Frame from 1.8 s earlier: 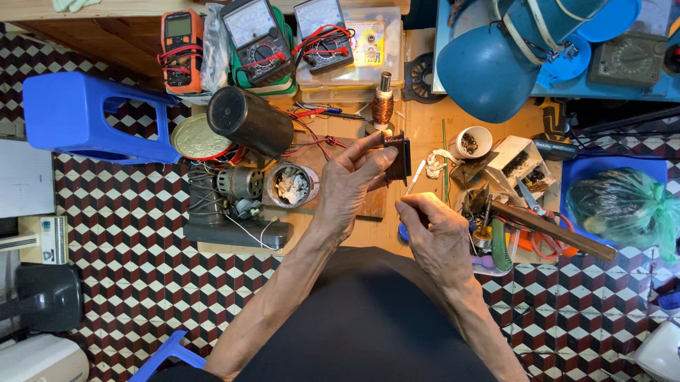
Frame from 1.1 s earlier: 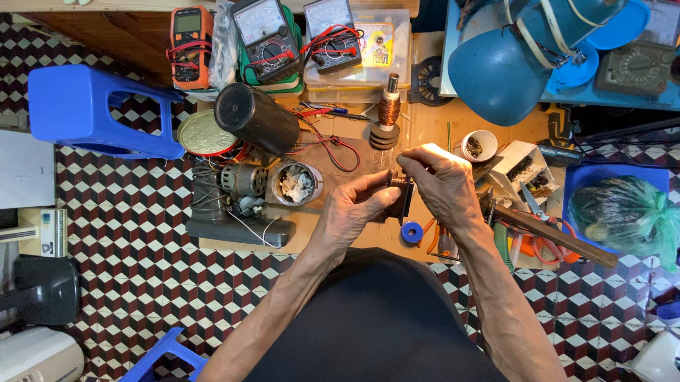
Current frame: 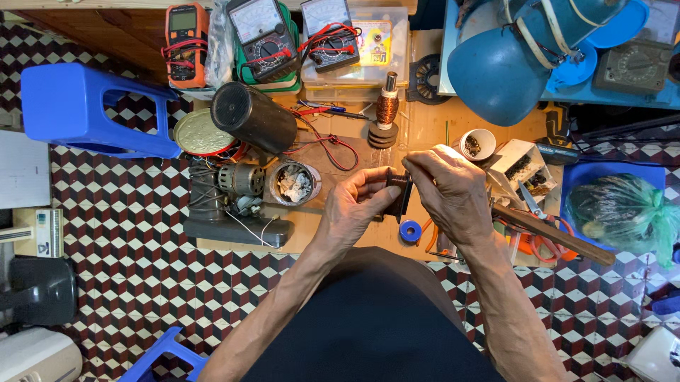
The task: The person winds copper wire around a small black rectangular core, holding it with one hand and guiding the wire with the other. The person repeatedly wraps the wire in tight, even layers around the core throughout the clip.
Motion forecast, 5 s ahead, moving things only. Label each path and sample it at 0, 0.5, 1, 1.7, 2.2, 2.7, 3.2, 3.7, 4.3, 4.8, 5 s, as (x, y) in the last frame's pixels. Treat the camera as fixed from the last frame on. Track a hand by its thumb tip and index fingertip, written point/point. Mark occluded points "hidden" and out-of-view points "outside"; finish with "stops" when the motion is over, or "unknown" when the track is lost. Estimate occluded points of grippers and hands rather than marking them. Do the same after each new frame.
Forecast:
small black rectangular core with copper windings: (396, 194) (390, 176) (397, 140) (402, 146) (404, 151) (409, 164) (401, 193) stops
thin copper wire strand: (403, 168) (401, 169) (404, 189) (401, 194) (401, 191) (405, 186) (413, 152) stops
left hand: (394, 191)/(391, 174) (392, 176)/(384, 156) (390, 135)/(392, 117) (394, 142)/(393, 123) (396, 146)/(396, 131) (399, 155)/(400, 138) (397, 185)/(399, 171) (391, 190)/(391, 175) stops
right hand: (407, 165)/(409, 159) (406, 175)/(410, 173) (410, 213)/(409, 208) (401, 218)/(399, 215) (403, 210)/(401, 208) (408, 186)/(402, 179) (423, 135)/(423, 131) (419, 136)/(420, 131) (417, 138)/(420, 133) (419, 128)/(421, 128) (419, 127)/(421, 127)

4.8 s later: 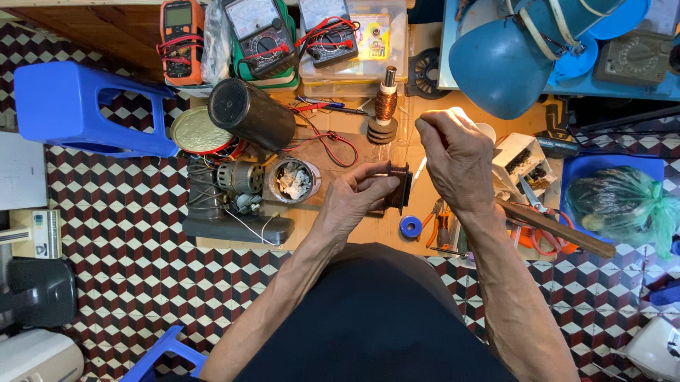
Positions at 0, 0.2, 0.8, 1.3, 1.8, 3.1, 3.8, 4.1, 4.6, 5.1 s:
small black rectangular core with copper windings: (397, 188) (399, 188) (393, 172) (418, 149) (414, 127) (412, 139) (397, 185) (392, 182) (392, 181) (390, 174)
thin copper wire strand: (410, 145) (410, 145) (399, 157) (416, 180) (405, 182) (404, 188) (403, 153) (401, 147) stops
left hand: (392, 182)/(391, 168) (394, 184)/(391, 170) (391, 168)/(391, 154) (412, 140)/(412, 127) (407, 116)/(408, 101) (406, 131)/(405, 113) (391, 178)/(393, 163) (386, 174)/(390, 162) (386, 174)/(388, 160) (389, 166)/(389, 154)
right hand: (419, 123)/(421, 123) (419, 121)/(421, 122) (402, 160)/(408, 157) (419, 194)/(420, 191) (403, 212)/(402, 210) (404, 212)/(405, 209) (409, 143)/(410, 138) (409, 139)/(409, 134) (408, 144)/(409, 138) (404, 155)/(408, 147)

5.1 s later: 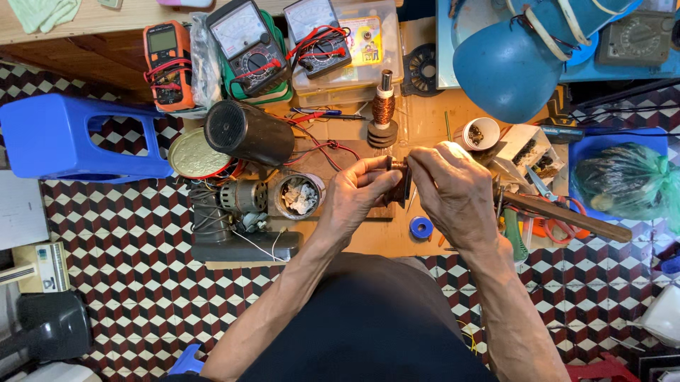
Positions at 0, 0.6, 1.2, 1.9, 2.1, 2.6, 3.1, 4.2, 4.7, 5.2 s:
small black rectangular core with copper windings: (397, 181) (405, 134) (407, 142) (417, 146) (418, 148) (423, 157) (410, 196) (407, 163) (414, 157) (419, 159)
thin copper wire strand: (405, 160) (410, 183) (413, 190) (416, 193) (416, 194) (417, 189) (415, 156) (412, 180) (414, 193) (418, 194)
left hand: (396, 174)/(393, 160) (399, 127)/(397, 109) (400, 135)/(400, 121) (411, 136)/(411, 121) (412, 137)/(412, 122) (418, 146)/(420, 131) (406, 188)/(407, 175) (405, 158)/(399, 142) (408, 149)/(407, 133) (414, 152)/(413, 134)
right hand: (411, 164)/(415, 155) (414, 213)/(415, 210) (416, 218)/(417, 215) (416, 220)/(417, 216) (418, 220)/(418, 217) (419, 203)/(419, 198) (422, 144)/(422, 139) (416, 190)/(417, 185) (415, 210)/(414, 205) (420, 214)/(420, 208)

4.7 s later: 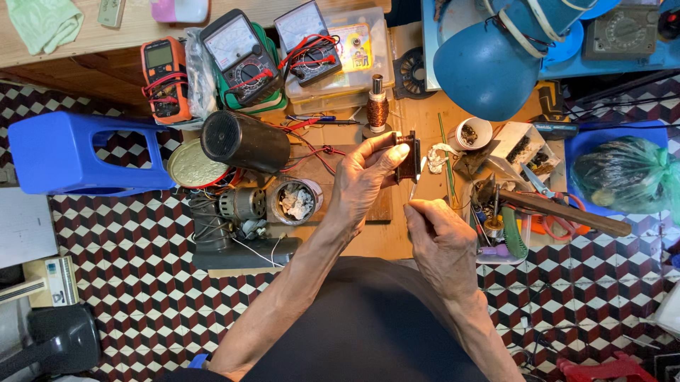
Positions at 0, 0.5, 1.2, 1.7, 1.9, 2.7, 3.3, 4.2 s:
small black rectangular core with copper windings: (406, 158) (411, 160) (412, 189) (400, 199) (400, 197) (398, 196) (397, 160) (410, 149)
thin copper wire strand: (407, 194) (411, 195) (419, 170) (402, 164) (403, 162) (403, 165) (405, 175) (410, 187)
left hand: (399, 151)/(398, 135) (405, 154)/(405, 136) (405, 184)/(407, 167) (394, 192)/(392, 173) (393, 192)/(392, 174) (394, 188)/(391, 173) (394, 156)/(386, 139) (400, 144)/(399, 127)
right hand: (409, 210)/(408, 206) (413, 214)/(414, 209) (413, 179)/(410, 177) (408, 157)/(408, 149) (409, 157)/(409, 148) (409, 162)/(408, 152) (413, 186)/(412, 180) (413, 203)/(414, 198)

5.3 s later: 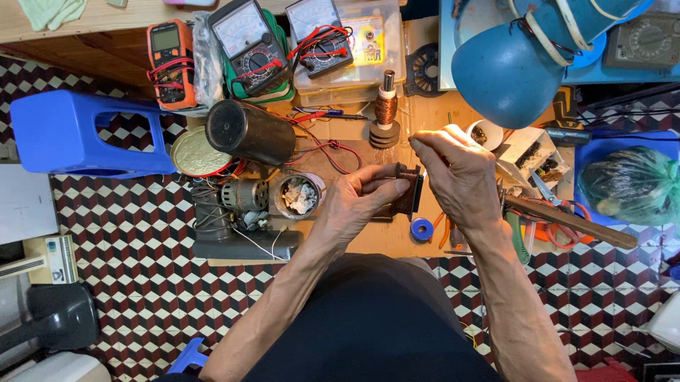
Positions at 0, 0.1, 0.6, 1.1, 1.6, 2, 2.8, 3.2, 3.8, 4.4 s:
small black rectangular core with copper windings: (408, 191) (409, 191) (406, 190) (400, 183) (393, 136) (396, 134) (403, 137) (418, 142) (415, 189) (410, 195)
thin copper wire strand: (409, 154) (410, 154) (411, 153) (405, 160) (401, 180) (403, 185) (406, 192) (415, 193) (417, 161) (415, 156)
left hand: (399, 185)/(403, 171) (399, 185)/(403, 171) (400, 184)/(398, 166) (396, 174)/(393, 160) (382, 129)/(383, 117) (385, 128)/(387, 108) (393, 133)/(393, 111) (409, 137)/(406, 115) (408, 186)/(408, 164) (403, 189)/(403, 170)
right hand: (417, 144)/(416, 137) (418, 143)/(416, 136) (419, 141)/(418, 136) (410, 166)/(413, 158) (411, 208)/(412, 202) (410, 215)/(411, 208) (411, 225)/(410, 219) (416, 222)/(419, 214) (425, 163)/(421, 155) (423, 145)/(423, 137)

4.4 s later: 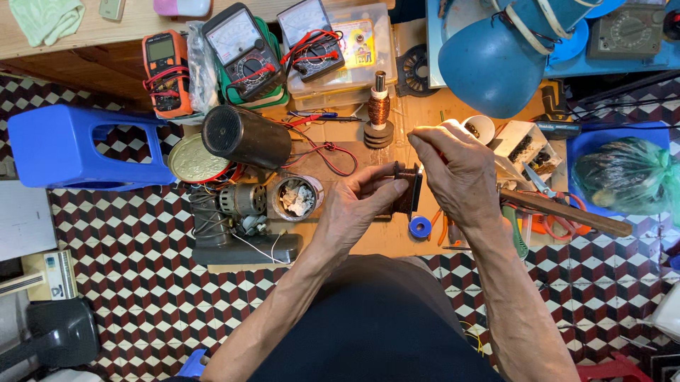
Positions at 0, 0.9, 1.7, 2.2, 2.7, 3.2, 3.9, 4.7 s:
small black rectangular core with copper windings: (406, 191) (403, 154) (415, 143) (414, 147) (403, 199) stops
thin copper wire strand: (408, 152) (407, 173) (412, 184) (411, 186) (404, 156) stops
left hand: (398, 185)/(398, 167) (402, 148)/(393, 131) (406, 136)/(402, 115) (406, 139)/(402, 118) (398, 194)/(395, 174) stops
right hand: (416, 141)/(415, 133) (411, 182)/(413, 178) (414, 204)/(414, 199) (414, 206)/(414, 200) (411, 143)/(410, 136) (413, 142)/(412, 134) (411, 132)/(412, 127) (416, 139)/(414, 136)

